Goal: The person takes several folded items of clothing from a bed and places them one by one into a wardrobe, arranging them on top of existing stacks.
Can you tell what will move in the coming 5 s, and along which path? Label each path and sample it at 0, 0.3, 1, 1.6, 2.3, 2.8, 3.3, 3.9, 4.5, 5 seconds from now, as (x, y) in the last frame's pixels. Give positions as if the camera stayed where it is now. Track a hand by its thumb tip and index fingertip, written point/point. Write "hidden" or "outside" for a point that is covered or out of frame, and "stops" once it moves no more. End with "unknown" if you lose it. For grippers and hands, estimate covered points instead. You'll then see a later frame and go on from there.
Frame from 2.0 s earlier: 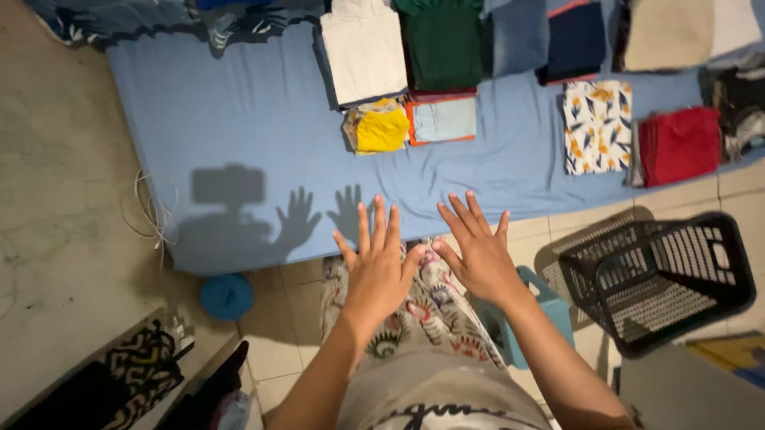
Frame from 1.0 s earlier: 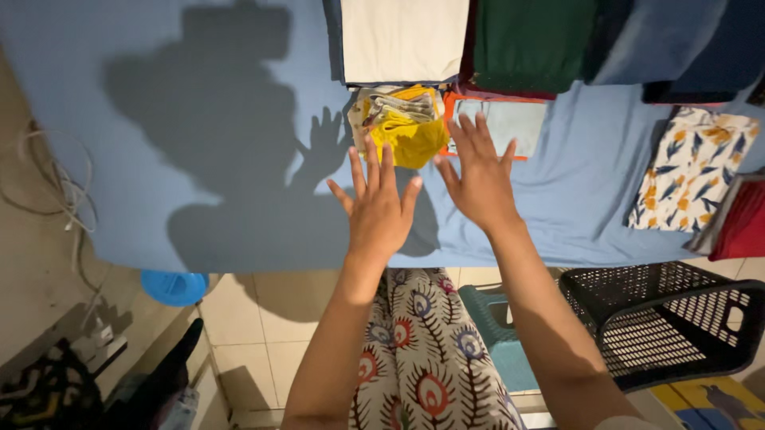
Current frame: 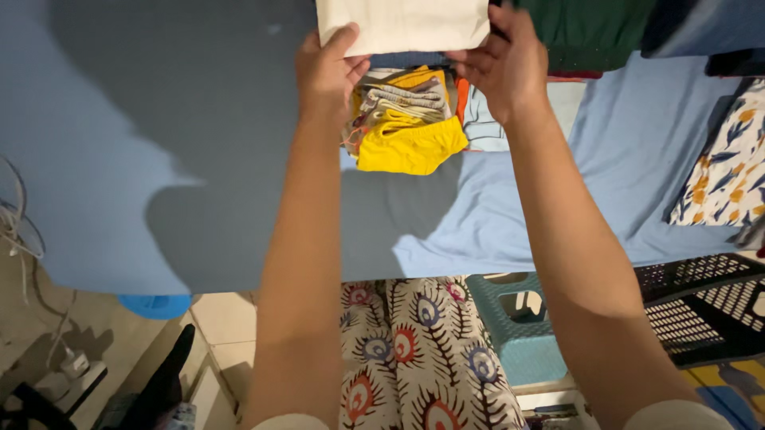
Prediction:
folded white garment: (404, 21) (402, 40) outside outside outside outside outside outside outside outside
left hand: (351, 25)/(349, 23) (357, 49)/(359, 31) (467, 380)/(496, 315) outside outside outside outside outside outside outside
right hand: (507, 22)/(484, 14) (463, 6)/(468, 2) outside/(584, 422) outside outside outside outside outside outside outside

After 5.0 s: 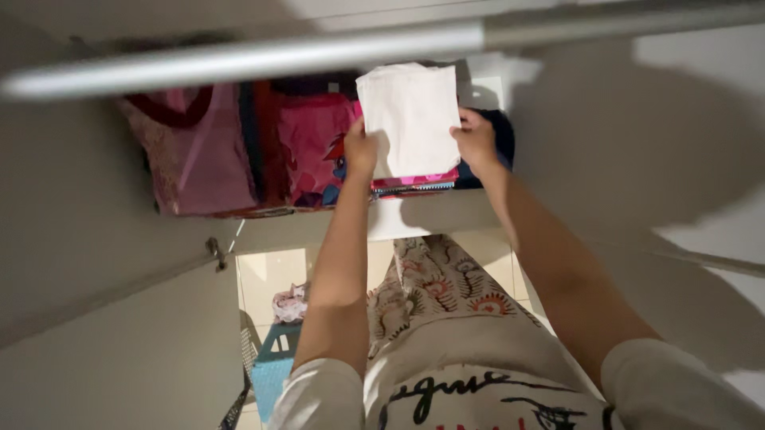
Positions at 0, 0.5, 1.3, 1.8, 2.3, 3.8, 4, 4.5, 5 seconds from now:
left hand: (371, 136)/(370, 112) (372, 172)/(366, 167) (404, 218)/(396, 181) (337, 353)/(304, 328) outside outside outside outside outside
right hand: (450, 129)/(451, 110) (447, 151)/(451, 139) (436, 192)/(422, 166) (346, 334)/(323, 310) outside outside outside outside outside

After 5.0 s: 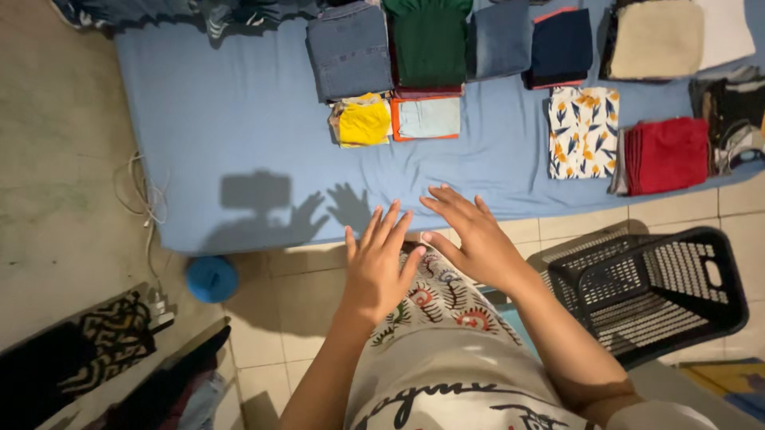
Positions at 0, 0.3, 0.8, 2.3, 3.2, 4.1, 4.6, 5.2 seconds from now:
folded blue denim garment: (350, 51) (350, 51) (350, 51) (357, 64) (396, 145) (462, 271) (493, 401) outside
left hand: (421, 253)/(406, 215) (415, 214)/(399, 188) (386, 163)/(374, 143) (383, 126)/(380, 99) (372, 151)/(345, 139) (413, 243)/(420, 189) (472, 340)/(506, 290) outside
right hand: (426, 241)/(424, 200) (425, 196)/(421, 163) (380, 125)/(381, 110) (386, 56)/(387, 52) (449, 195)/(444, 181) (489, 288)/(498, 260) (495, 424)/(519, 405) outside

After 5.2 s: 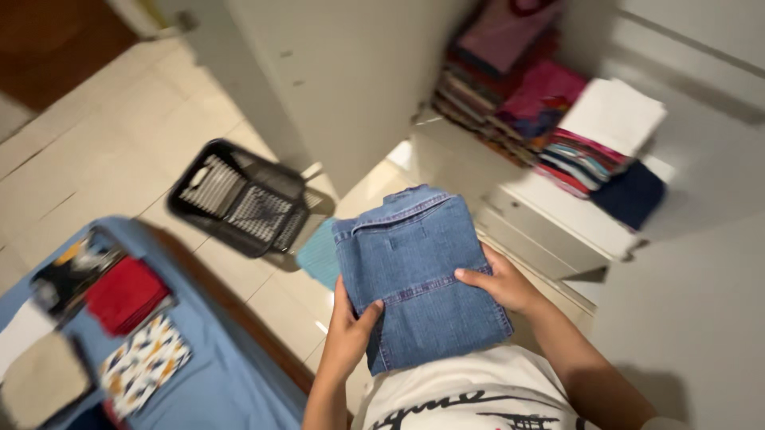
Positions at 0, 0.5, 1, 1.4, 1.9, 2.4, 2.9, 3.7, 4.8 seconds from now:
folded blue denim garment: (421, 281) (530, 232) (551, 196) (527, 172) (560, 156) (613, 120) (608, 120) (616, 111) (616, 111)
left hand: (379, 302)/(356, 264) (483, 234)/(475, 196) (508, 184)/(514, 151) (490, 159)/(498, 132) (519, 149)/(523, 129) (577, 123)/(584, 97) (575, 113)/(583, 95) (582, 129)/(598, 112) (507, 133)/(503, 111)
right hand: (458, 274)/(454, 241) (564, 249)/(567, 226) (580, 227)/(588, 217) (550, 204)/(555, 198) (575, 185)/(585, 178) (625, 149)/(634, 142) (625, 140)/(627, 140) (621, 149)/(638, 132) (548, 115)/(553, 88)

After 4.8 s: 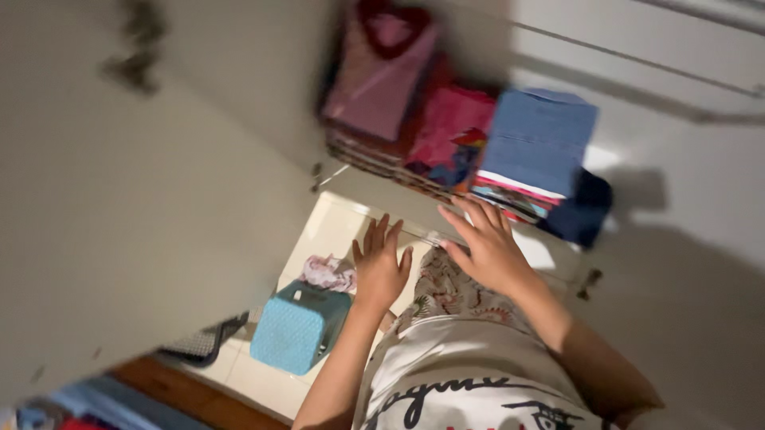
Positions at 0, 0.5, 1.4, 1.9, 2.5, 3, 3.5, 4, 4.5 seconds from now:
left hand: (409, 251)/(398, 223) (298, 360)/(264, 340) outside outside outside outside outside outside outside
right hand: (446, 246)/(444, 208) (321, 353)/(294, 323) outside outside outside outside outside outside outside

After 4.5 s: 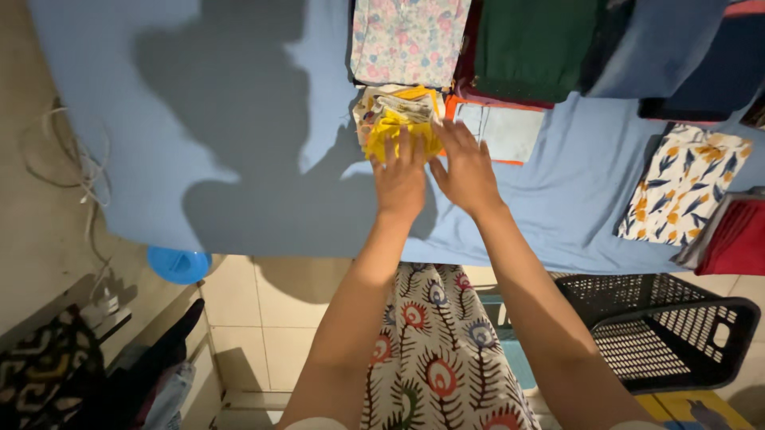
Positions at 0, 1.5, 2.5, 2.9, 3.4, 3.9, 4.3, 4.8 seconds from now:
folded pastel floral garment: (409, 36) (400, 47) (418, 270) (524, 369) outside outside outside outside
left hand: (419, 172)/(416, 138) (416, 119)/(422, 93) (403, 259)/(409, 232) (419, 296)/(422, 253) outside/(557, 363) outside outside outside
right hand: (432, 163)/(437, 127) (434, 49)/(439, 37) (484, 282)/(484, 235) (571, 351)/(570, 300) outside outside outside outside

